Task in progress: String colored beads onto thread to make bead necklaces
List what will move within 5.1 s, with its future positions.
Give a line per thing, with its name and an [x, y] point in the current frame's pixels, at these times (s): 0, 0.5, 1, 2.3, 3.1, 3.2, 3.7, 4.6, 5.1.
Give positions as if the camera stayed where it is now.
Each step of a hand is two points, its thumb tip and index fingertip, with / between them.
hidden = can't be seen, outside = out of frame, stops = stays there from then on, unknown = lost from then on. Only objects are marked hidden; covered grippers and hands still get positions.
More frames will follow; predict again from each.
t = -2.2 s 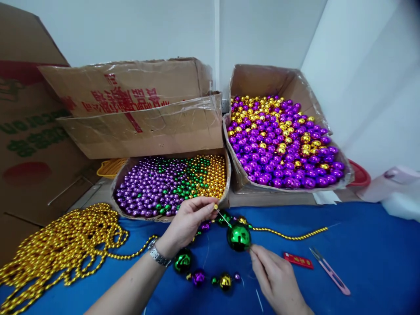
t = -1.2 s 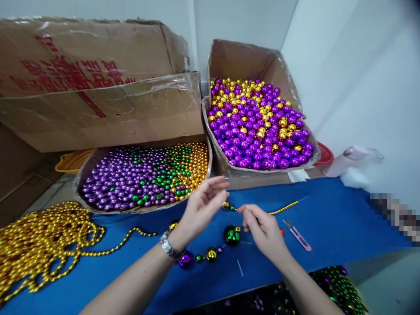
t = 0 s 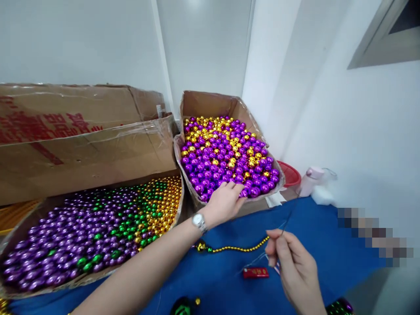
long needle with thread: [286, 222] [255, 219] [212, 249] [200, 264] [203, 252] [202, 253] [199, 246] [222, 227] [233, 218]
large purple bead: hidden [228, 200] [187, 229] [196, 265] [214, 263] [212, 265] [210, 259] [230, 242] [239, 235]
small green bead: hidden hidden hidden hidden hidden hidden [178, 227] [217, 224] [234, 223]
left hand: [246, 201]/[245, 195] [235, 202]/[235, 194] [185, 226]/[191, 216] [191, 266]/[194, 248] [169, 212]/[168, 210] [170, 208]/[171, 208] [178, 225]/[182, 221] [234, 169]/[236, 161] [226, 178]/[228, 171]
right hand: [279, 241]/[268, 235] [260, 250]/[251, 240] [234, 280]/[224, 272] [224, 285]/[215, 275] [228, 282]/[220, 275] [226, 282]/[218, 277] [224, 277]/[214, 272] unknown

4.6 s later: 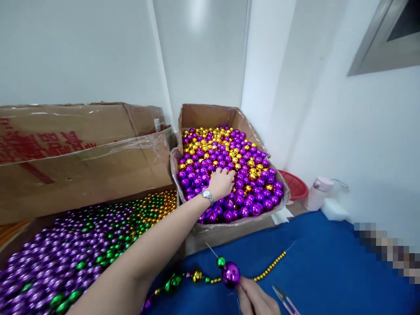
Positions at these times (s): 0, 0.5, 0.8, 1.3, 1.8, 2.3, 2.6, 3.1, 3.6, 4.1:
long needle with thread: [220, 256] [232, 244] [203, 257] [193, 271] [188, 281] [179, 278] [182, 273] [169, 283] [167, 282] [180, 287]
large purple bead: [231, 276] [240, 268] [222, 280] [216, 289] [212, 291] [212, 312] [216, 308] [210, 312] [209, 309] [211, 308]
small green bead: [215, 252] [234, 252] [211, 264] [204, 275] [198, 280] [201, 297] [205, 295] [197, 299] [195, 296] [201, 298]
large gold bead: hidden [217, 196] [185, 237] [176, 253] [178, 268] [188, 289] [195, 283] [185, 289] [182, 287] [191, 288]
small purple bead: hidden hidden hidden hidden hidden hidden hidden hidden [151, 267] [171, 288]
left hand: [234, 184]/[236, 175] [223, 198]/[226, 188] [180, 236]/[186, 228] [167, 253]/[178, 241] [176, 282]/[176, 261] [166, 304]/[176, 270] [135, 265]/[133, 269] [144, 256]/[150, 250] [145, 267]/[150, 262] [167, 291]/[169, 287]

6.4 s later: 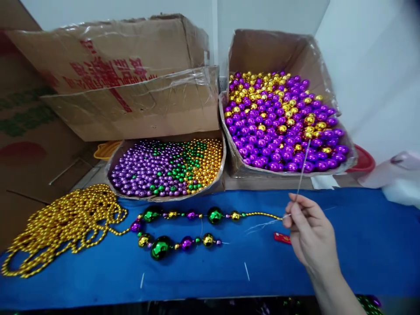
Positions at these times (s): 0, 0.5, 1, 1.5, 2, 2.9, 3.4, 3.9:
long needle with thread: [303, 171] [255, 181] [200, 224] [205, 230] [196, 234] [205, 237] [211, 232] [212, 228]
large green bead: hidden hidden [65, 236] [167, 210] [170, 208] [186, 219] [193, 217] [195, 212]
right hand: [293, 206]/[291, 197] [255, 212]/[252, 205] [216, 252]/[212, 247] [223, 254]/[217, 251] [218, 262]/[211, 260] [220, 256]/[214, 259] [227, 252]/[219, 248] [229, 248]/[221, 241]

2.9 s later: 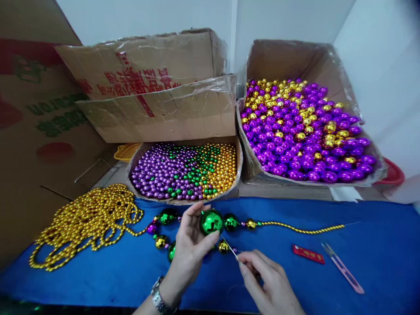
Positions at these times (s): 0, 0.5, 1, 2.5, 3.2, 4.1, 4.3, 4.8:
long needle with thread: [227, 243] [232, 239] [233, 234] [235, 212] [237, 213] [263, 215] [278, 206] [291, 198]
large green bead: [211, 223] [217, 223] [217, 219] [242, 228] [243, 227] [257, 243] [254, 245] [254, 245]
left hand: [217, 232]/[203, 205] [223, 229]/[205, 199] [226, 224]/[206, 196] [209, 177]/[207, 180] [222, 190]/[227, 190] [266, 208]/[266, 210] [285, 179]/[282, 188] [279, 155]/[280, 148]
right hand: [245, 265]/[238, 268] [250, 261]/[242, 256] [253, 258]/[243, 249] [261, 249]/[255, 248] [264, 248]/[256, 244] [275, 237]/[266, 222] [281, 231]/[270, 230] [286, 226]/[273, 224]

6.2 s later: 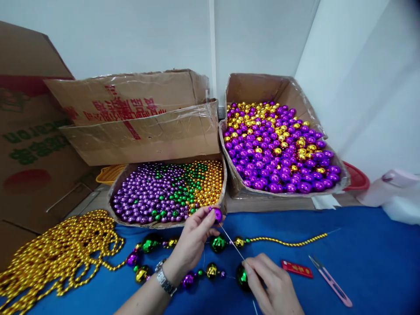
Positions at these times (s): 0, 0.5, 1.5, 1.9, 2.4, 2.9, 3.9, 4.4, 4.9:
long needle with thread: [232, 242] [227, 234] [225, 231] [227, 232] [225, 233] [227, 232] hidden hidden [253, 214]
large purple bead: [216, 215] [228, 236] [237, 250] [238, 250] [237, 252] [238, 249] hidden hidden [265, 236]
small green bead: hidden hidden hidden hidden [205, 201] [210, 207] hidden hidden [258, 222]
left hand: [215, 211]/[220, 210] [233, 239]/[234, 227] [207, 202]/[210, 200] [202, 199]/[206, 190] [205, 202]/[208, 201] [210, 204]/[215, 204] [259, 158]/[261, 158] [271, 146]/[268, 142] [243, 174]/[244, 172]
right hand: [250, 268]/[241, 273] [246, 265]/[237, 262] [248, 267]/[238, 262] stops

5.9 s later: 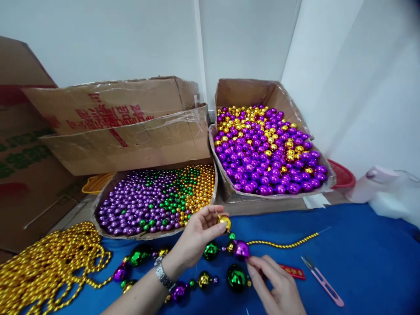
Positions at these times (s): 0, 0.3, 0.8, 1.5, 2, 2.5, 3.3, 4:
long needle with thread: [230, 233] [234, 239] [229, 222] [223, 223] [223, 221] [218, 224] stops
large purple bead: [241, 251] [242, 257] [252, 262] [249, 262] [250, 259] [245, 262] stops
small green bead: [232, 236] [236, 243] [244, 249] [240, 248] [240, 246] [236, 247] stops
large gold bead: [224, 224] [230, 231] [236, 236] [231, 235] [231, 233] [226, 236] stops
left hand: [227, 224]/[224, 210] [235, 234]/[230, 219] [189, 206]/[191, 208] [190, 214]/[190, 215] [189, 209]/[189, 209] [196, 209]/[194, 207] [199, 199]/[200, 197] [208, 213]/[212, 212]
right hand: [251, 269]/[246, 266] [250, 265]/[248, 252] [258, 270]/[252, 252] [257, 268]/[252, 251] [259, 266]/[253, 249] [255, 269]/[248, 251] stops

